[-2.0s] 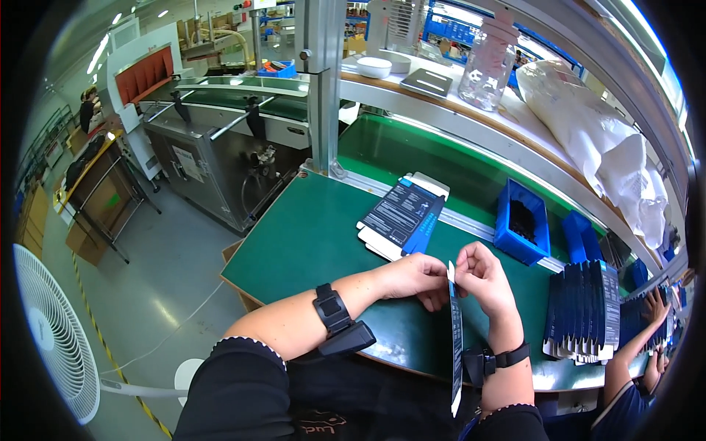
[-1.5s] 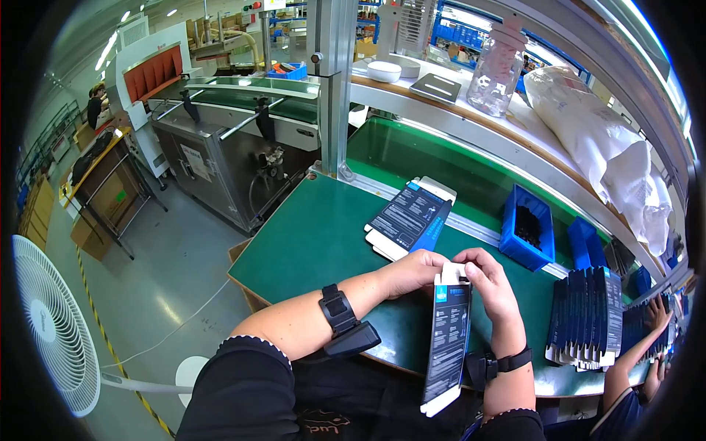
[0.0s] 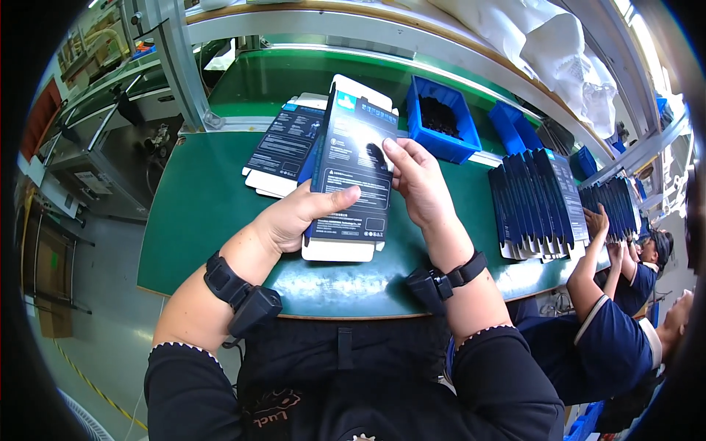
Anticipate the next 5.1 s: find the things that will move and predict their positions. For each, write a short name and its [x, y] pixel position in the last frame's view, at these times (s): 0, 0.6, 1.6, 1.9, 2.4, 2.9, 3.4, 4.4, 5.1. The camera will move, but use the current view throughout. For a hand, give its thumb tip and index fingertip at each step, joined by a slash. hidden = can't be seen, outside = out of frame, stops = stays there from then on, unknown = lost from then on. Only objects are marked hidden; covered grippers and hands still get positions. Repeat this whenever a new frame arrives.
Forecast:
dark blue printed carton: [353, 171] [361, 191] [347, 225] [343, 227] [340, 251] [353, 198] [372, 173] [369, 177] [362, 178]
small black plastic hang hook: hidden [358, 113] [347, 151] [349, 154] hidden hidden hidden hidden hidden
left hand: [361, 190]/[371, 181] [343, 159]/[351, 149] [320, 155]/[320, 155] [325, 158]/[323, 145] [343, 180]/[344, 171] [338, 170]/[331, 139] [350, 228]/[354, 148] [351, 231]/[353, 160] [349, 230]/[350, 161]
right hand: [392, 140]/[380, 145] [386, 148]/[371, 151] [366, 171]/[370, 155] [370, 168]/[372, 145] [376, 160]/[361, 160] [394, 147]/[386, 138] [417, 134]/[404, 128] [411, 134]/[393, 129] [391, 161]/[388, 135]

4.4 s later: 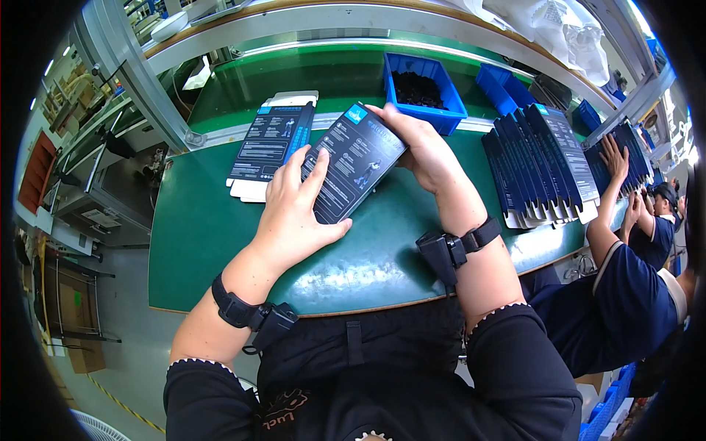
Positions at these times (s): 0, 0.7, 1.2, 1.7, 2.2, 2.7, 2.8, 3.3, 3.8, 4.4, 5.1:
dark blue printed carton: [349, 165] [342, 168] [380, 161] [339, 148] hidden hidden hidden hidden hidden hidden hidden
dark blue printed carton: [270, 143] [270, 143] [270, 143] [270, 143] [267, 139] [271, 128] [273, 132] [253, 135] [295, 143] [321, 205] [345, 219]
left hand: [340, 223]/[328, 151] [338, 222]/[326, 153] [340, 187]/[341, 173] [289, 150]/[290, 141] [260, 156]/[235, 136] [256, 144]/[235, 119] [253, 144]/[232, 121] [231, 141]/[234, 135] [265, 136]/[291, 134] [295, 158]/[311, 156] [312, 167]/[330, 159]
right hand: [384, 114]/[367, 111] [369, 145]/[364, 119] [411, 98]/[412, 79] [355, 201]/[347, 197] [666, 332]/[680, 264] [651, 339]/[663, 319] [624, 299]/[631, 288] [444, 205]/[445, 205] [412, 106]/[417, 97] [428, 91]/[431, 86] [451, 77]/[454, 73]

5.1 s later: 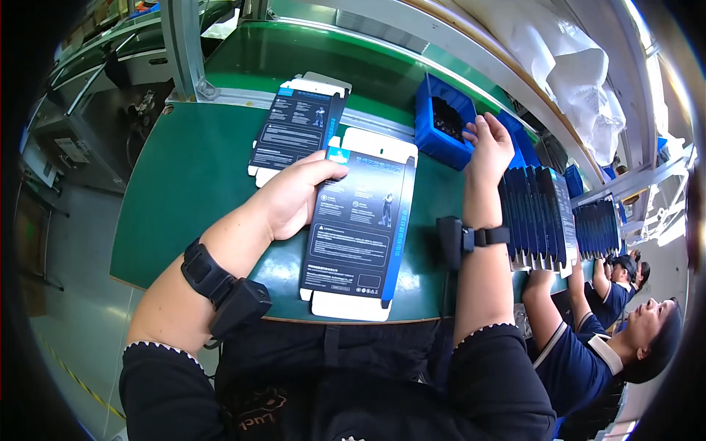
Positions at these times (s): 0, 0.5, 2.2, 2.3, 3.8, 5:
dark blue printed carton: [360, 226] [362, 239] [356, 250] [352, 248] [348, 237] [365, 261]
small black plastic hang hook: hidden [376, 159] hidden hidden [370, 159] [365, 175]
left hand: [343, 163]/[359, 160] [348, 162]/[362, 161] [365, 175]/[372, 174] [361, 171]/[369, 166] [331, 157]/[351, 145] [347, 167]/[357, 163]
right hand: [483, 117]/[485, 114] [378, 168]/[383, 157] [380, 176]/[386, 182] [378, 174]/[385, 180] [391, 157]/[377, 158] [394, 167]/[380, 163]

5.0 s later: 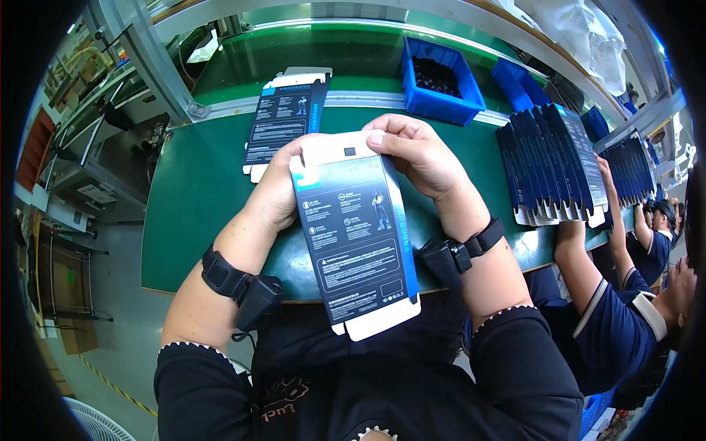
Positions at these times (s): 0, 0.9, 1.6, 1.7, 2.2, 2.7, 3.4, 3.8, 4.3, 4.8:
dark blue printed carton: [355, 235] [364, 139] [377, 142] [377, 153] [358, 181] [359, 201] [349, 230] [352, 232] [371, 156] [383, 150]
small black plastic hang hook: [350, 151] hidden [388, 68] [380, 79] [345, 105] [346, 124] hidden hidden hidden hidden
left hand: [330, 147]/[342, 142] [328, 139]/[382, 164] [346, 155]/[371, 164] [347, 158]/[365, 163] [321, 139]/[314, 111] [319, 137]/[316, 130] [335, 155]/[341, 139] [344, 161]/[351, 144] [366, 201]/[346, 130] [362, 211]/[361, 125]
right hand: [372, 136]/[362, 136] [431, 89]/[400, 98] [412, 103]/[403, 94] [407, 107]/[396, 100] [374, 128]/[377, 104] [375, 138]/[376, 121] [382, 126]/[370, 124] [376, 145]/[361, 153] [407, 106]/[401, 100] [423, 104]/[413, 101]

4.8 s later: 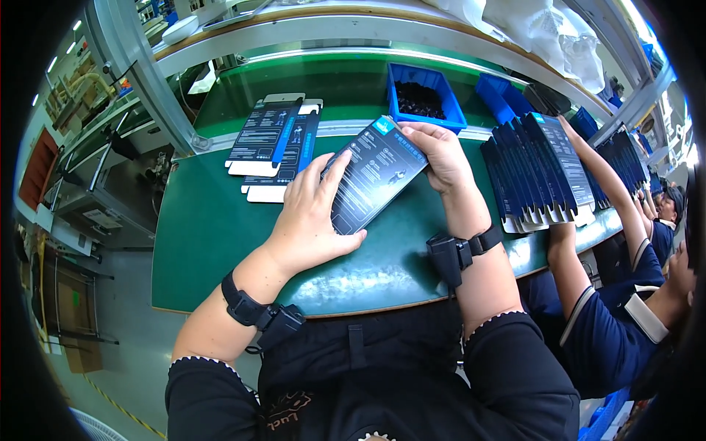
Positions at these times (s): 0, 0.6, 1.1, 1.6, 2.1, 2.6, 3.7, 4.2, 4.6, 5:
dark blue printed carton: [370, 174] [356, 170] [360, 172] [371, 233] [503, 197] hidden hidden hidden hidden hidden
dark blue printed carton: [266, 133] [266, 133] [266, 133] [265, 134] [277, 139] [278, 138] [336, 216] [346, 222] [356, 237] [361, 246]
left hand: [355, 232]/[348, 153] [347, 229]/[338, 157] [360, 229]/[340, 157] [269, 154]/[229, 141] [246, 148]/[233, 135] [237, 144]/[245, 142] [317, 170]/[338, 175] [319, 175]/[340, 174] [337, 179]/[353, 180] [342, 188]/[351, 183]
right hand: [406, 128]/[397, 125] [391, 126]/[375, 119] [385, 149]/[380, 121] [404, 163]/[408, 178] [562, 217]/[540, 197] unknown

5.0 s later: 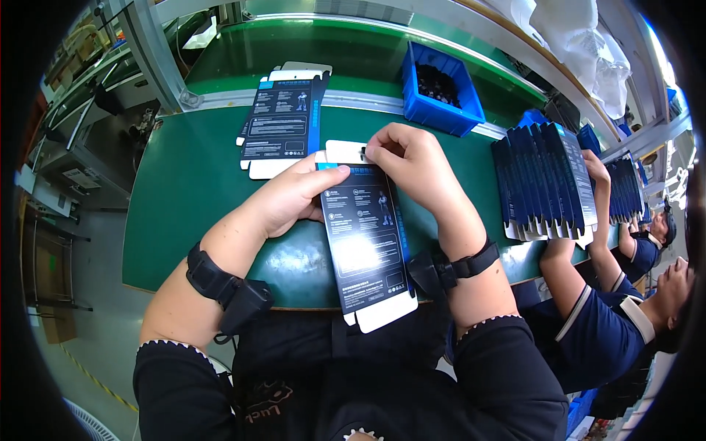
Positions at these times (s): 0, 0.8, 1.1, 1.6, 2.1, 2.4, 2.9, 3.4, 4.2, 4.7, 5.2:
dark blue printed carton: [366, 237] [371, 242] [371, 248] [362, 245] [359, 210] [354, 165] [363, 176] [353, 163] [355, 188] [344, 213] [335, 241]
small black plastic hang hook: [364, 152] hidden hidden [354, 156] [359, 131] [403, 97] hidden hidden [342, 108] [349, 130] hidden
left hand: [348, 166]/[356, 161] [344, 143]/[366, 164] [342, 162]/[356, 161] [338, 159]/[354, 155] [325, 143]/[345, 142] [325, 137]/[385, 171] [346, 181]/[381, 195] [348, 164]/[366, 171] [312, 129]/[315, 114] [317, 138]/[319, 123] [332, 159]/[339, 144]
right hand: [376, 151]/[375, 150] [373, 158]/[377, 157] [366, 157]/[368, 150] [357, 140]/[361, 139] [383, 126]/[380, 113] [414, 109]/[411, 103] [416, 106]/[419, 108] [417, 99]/[389, 103] [368, 136]/[375, 107] [374, 138]/[375, 121] [371, 148]/[348, 152]

